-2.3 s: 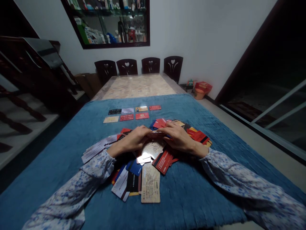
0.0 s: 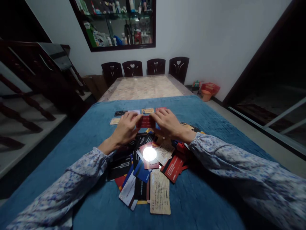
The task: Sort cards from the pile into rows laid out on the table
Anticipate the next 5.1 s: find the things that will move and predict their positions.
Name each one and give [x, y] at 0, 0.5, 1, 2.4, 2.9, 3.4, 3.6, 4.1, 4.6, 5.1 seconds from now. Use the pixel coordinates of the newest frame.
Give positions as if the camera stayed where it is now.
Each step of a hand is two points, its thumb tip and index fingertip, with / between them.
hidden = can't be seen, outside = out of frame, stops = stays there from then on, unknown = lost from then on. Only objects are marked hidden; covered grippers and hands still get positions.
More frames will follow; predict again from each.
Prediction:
red card with white text: [146, 121] [134, 118] [133, 119] stops
left hand: [138, 127]/[144, 116] [128, 124]/[132, 114] [128, 124]/[131, 119] [128, 123]/[131, 122] [128, 123]/[130, 124] [126, 126]/[130, 125] [125, 128]/[131, 126] [123, 136]/[127, 132] [120, 149]/[125, 145] [114, 166]/[121, 160]
right hand: [153, 126]/[150, 117] [141, 121]/[140, 116] [139, 122]/[140, 119] [139, 121]/[138, 120] [138, 121]/[139, 120] [137, 123]/[137, 121] [137, 124]/[136, 121] [136, 131]/[133, 127] [130, 145]/[130, 141] [127, 163]/[125, 156]

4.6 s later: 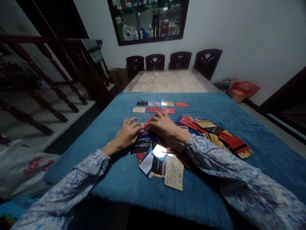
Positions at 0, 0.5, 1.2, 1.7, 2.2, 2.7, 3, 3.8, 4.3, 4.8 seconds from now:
black card with white text: [141, 147] [141, 147] [138, 149] [138, 150] [138, 146] [137, 139] [138, 138] [140, 134] [140, 131] [142, 120]
left hand: [140, 131]/[144, 129] [135, 143]/[141, 140] [135, 154]/[139, 146] [133, 154]/[138, 150] [130, 149]/[133, 150] [130, 140]/[136, 138] [129, 139]/[138, 133] [133, 139]/[137, 128] [134, 137]/[138, 125] [136, 126]/[140, 114]
right hand: [149, 129]/[149, 127] [146, 143]/[144, 138] [144, 154]/[145, 144] [143, 156]/[143, 147] [144, 151]/[142, 142] [146, 137]/[142, 136] [146, 137]/[138, 132] [149, 139]/[141, 127] [149, 135]/[143, 125] [152, 123]/[146, 114]

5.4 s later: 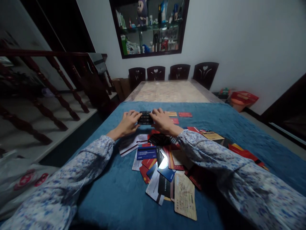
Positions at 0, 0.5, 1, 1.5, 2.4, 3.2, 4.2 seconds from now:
left hand: [139, 125]/[143, 115] [138, 118]/[143, 111] [139, 115]/[144, 109] [140, 115]/[143, 111] [140, 116]/[143, 113] [137, 115]/[142, 112] [127, 130]/[131, 124]
right hand: [153, 126]/[150, 117] [151, 119]/[149, 113] [150, 116]/[149, 111] [149, 115]/[149, 112] [149, 116]/[149, 114] [149, 116]/[149, 114] [139, 130]/[137, 128]

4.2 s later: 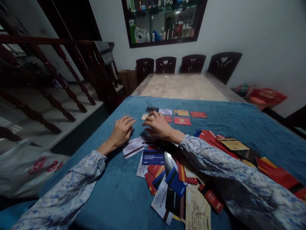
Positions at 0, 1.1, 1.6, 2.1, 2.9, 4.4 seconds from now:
pale lavender-white card: [133, 146] [133, 146] [131, 147] [130, 147] [132, 143] [135, 134]
left hand: [132, 128]/[136, 122] [129, 157]/[130, 154] [130, 158]/[130, 158] [125, 158]/[129, 158] [125, 146]/[131, 141] [129, 142]/[132, 129]
right hand: [146, 129]/[143, 127] [137, 155]/[136, 149] [138, 155]/[136, 149] [134, 156]/[134, 151] [141, 141]/[136, 138] [144, 136]/[140, 129]

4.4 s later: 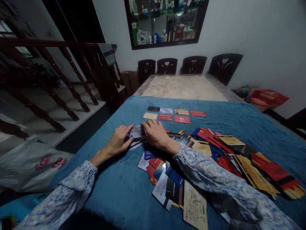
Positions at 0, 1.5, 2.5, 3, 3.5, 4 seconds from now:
pale lavender-white card: [137, 132] [165, 108] stops
left hand: [132, 138]/[135, 126] [160, 112]/[162, 109] stops
right hand: [146, 133]/[142, 127] [171, 113]/[171, 111] [171, 113]/[170, 112] [171, 113]/[169, 111] [171, 113]/[169, 111] [172, 111]/[169, 108]

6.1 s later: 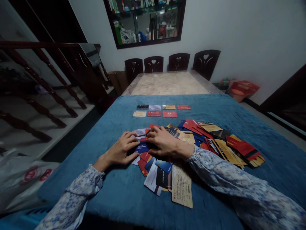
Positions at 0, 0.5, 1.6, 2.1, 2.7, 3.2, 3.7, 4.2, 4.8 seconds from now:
blue card with white text: [142, 147] [141, 146] [143, 138] [143, 134] [136, 140] [140, 140] [140, 138] [140, 137] [145, 130]
left hand: [139, 153]/[143, 146] [136, 150]/[140, 150] [135, 139]/[139, 139] [136, 138]/[140, 138] [138, 140]/[140, 135] [136, 141]/[139, 139] [134, 141]/[139, 135] [134, 142]/[140, 132] [140, 135]/[143, 124]
right hand: [148, 152]/[148, 145] [145, 150]/[147, 148] [149, 141]/[146, 135] [149, 133]/[148, 133] [142, 136]/[141, 137] [147, 136]/[143, 136] [149, 136]/[143, 132] [148, 139]/[143, 131] [150, 130]/[147, 123]

